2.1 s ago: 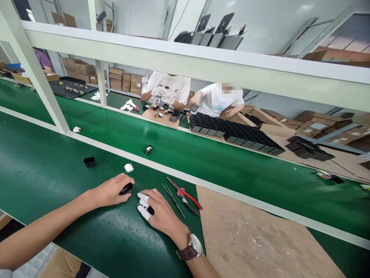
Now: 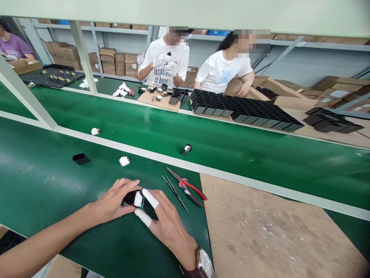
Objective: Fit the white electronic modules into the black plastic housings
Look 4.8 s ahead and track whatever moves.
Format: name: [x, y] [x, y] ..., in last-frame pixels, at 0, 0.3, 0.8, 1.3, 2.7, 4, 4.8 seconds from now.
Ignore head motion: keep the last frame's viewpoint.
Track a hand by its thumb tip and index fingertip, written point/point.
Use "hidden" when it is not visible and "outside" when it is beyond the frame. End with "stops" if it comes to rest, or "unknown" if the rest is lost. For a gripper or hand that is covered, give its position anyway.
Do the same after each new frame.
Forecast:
black plastic housing: [131, 198] [130, 199] [135, 200] [141, 203] [134, 199] [141, 198] [143, 198]
white electronic module: [95, 131] [95, 131] [95, 131] [119, 144] [105, 163] stops
metal tweezers: [175, 192] [175, 192] [175, 192] [175, 192] [151, 197] [159, 187] [167, 191]
left hand: [134, 205]/[141, 181] [134, 205]/[139, 183] [123, 158]/[128, 148] [118, 144]/[121, 137] [137, 203]/[142, 183] [135, 204]/[144, 199] [138, 202]/[144, 198]
right hand: [142, 207]/[140, 192] [139, 209]/[139, 207] [137, 206]/[135, 199] [157, 192]/[158, 183] [157, 202]/[152, 210] [166, 194]/[158, 187] [152, 205]/[142, 186]

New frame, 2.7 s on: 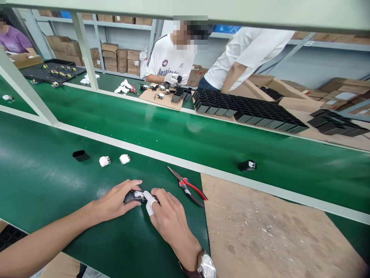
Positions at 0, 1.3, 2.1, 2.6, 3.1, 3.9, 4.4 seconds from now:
black plastic housing: [134, 197] [142, 196] [144, 197] [144, 194] [152, 195] [158, 200] [162, 202]
metal tweezers: [151, 195] [161, 185] [174, 191] stops
left hand: [137, 201]/[142, 182] [135, 202]/[144, 197] [138, 200]/[144, 197] [138, 195]/[143, 187] [143, 196]/[148, 189] [144, 201]/[148, 192] [145, 203]/[147, 193]
right hand: [157, 201]/[152, 208] [166, 192]/[158, 186] [152, 204]/[143, 185] [144, 206]/[147, 182] [144, 203]/[148, 182] [148, 204]/[151, 183] [149, 204]/[152, 183]

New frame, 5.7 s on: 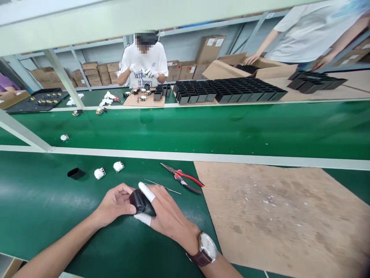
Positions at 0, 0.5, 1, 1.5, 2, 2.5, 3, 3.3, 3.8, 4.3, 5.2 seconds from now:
black plastic housing: [139, 201] [107, 137] [191, 144] stops
black plastic housing: [75, 174] [75, 174] [75, 174] [75, 174] [75, 174] [80, 180] [125, 192] [128, 191] [122, 197] [127, 200] [130, 203]
white electronic module: hidden [107, 135] [192, 143] stops
white electronic module: [65, 137] [65, 137] [65, 137] [68, 137] [122, 205] [130, 208] [136, 201] [134, 197] [140, 191] [130, 199] [129, 202]
left hand: [136, 208]/[132, 199] [111, 136]/[108, 134] [77, 152]/[73, 145] [94, 139]/[93, 136] [127, 210]/[132, 209] [85, 181]/[88, 173] [132, 210]/[131, 177] [129, 207]/[130, 179] [128, 209]/[130, 184] [136, 206]/[132, 191] [140, 210]/[135, 194]
right hand: [141, 206]/[139, 181] [167, 189]/[156, 182] [156, 191]/[147, 185] [163, 189]/[153, 184] [149, 193]/[144, 184] [140, 202]/[133, 194] [145, 206]/[140, 189] [149, 202]/[138, 188] [150, 197]/[141, 185] [143, 208]/[137, 195] [140, 210]/[134, 198]

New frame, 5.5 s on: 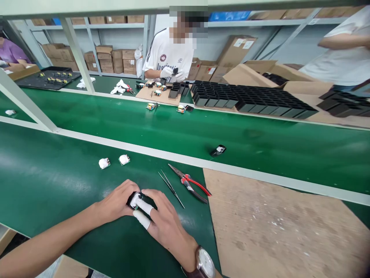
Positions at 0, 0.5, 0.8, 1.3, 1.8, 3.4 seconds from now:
black plastic housing: [133, 200] [135, 195] [132, 193] [134, 195] [135, 197] [125, 144]
white electronic module: [135, 200] [136, 194] [136, 190] [138, 193] [141, 195] [127, 142]
metal tweezers: [172, 189] [168, 185] [152, 192] [153, 194] [152, 197] [170, 186]
left hand: [142, 211]/[140, 195] [136, 204]/[139, 187] [137, 198]/[139, 187] [138, 201]/[141, 189] [137, 202]/[142, 195] [126, 146]/[123, 143]
right hand: [139, 209]/[137, 202] [167, 185]/[166, 175] [159, 196]/[151, 193] [159, 198]/[151, 201] [159, 201]/[152, 205] [150, 199]/[144, 197]

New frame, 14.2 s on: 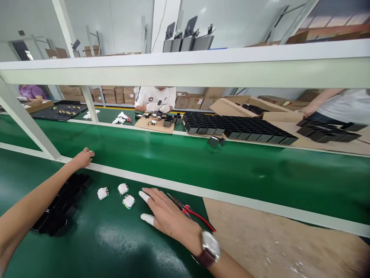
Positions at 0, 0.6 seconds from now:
white electronic module: [91, 155] [106, 204]
left hand: [94, 159]/[95, 155] [113, 195]/[119, 187]
right hand: [145, 215]/[141, 200] [147, 220]/[138, 212]

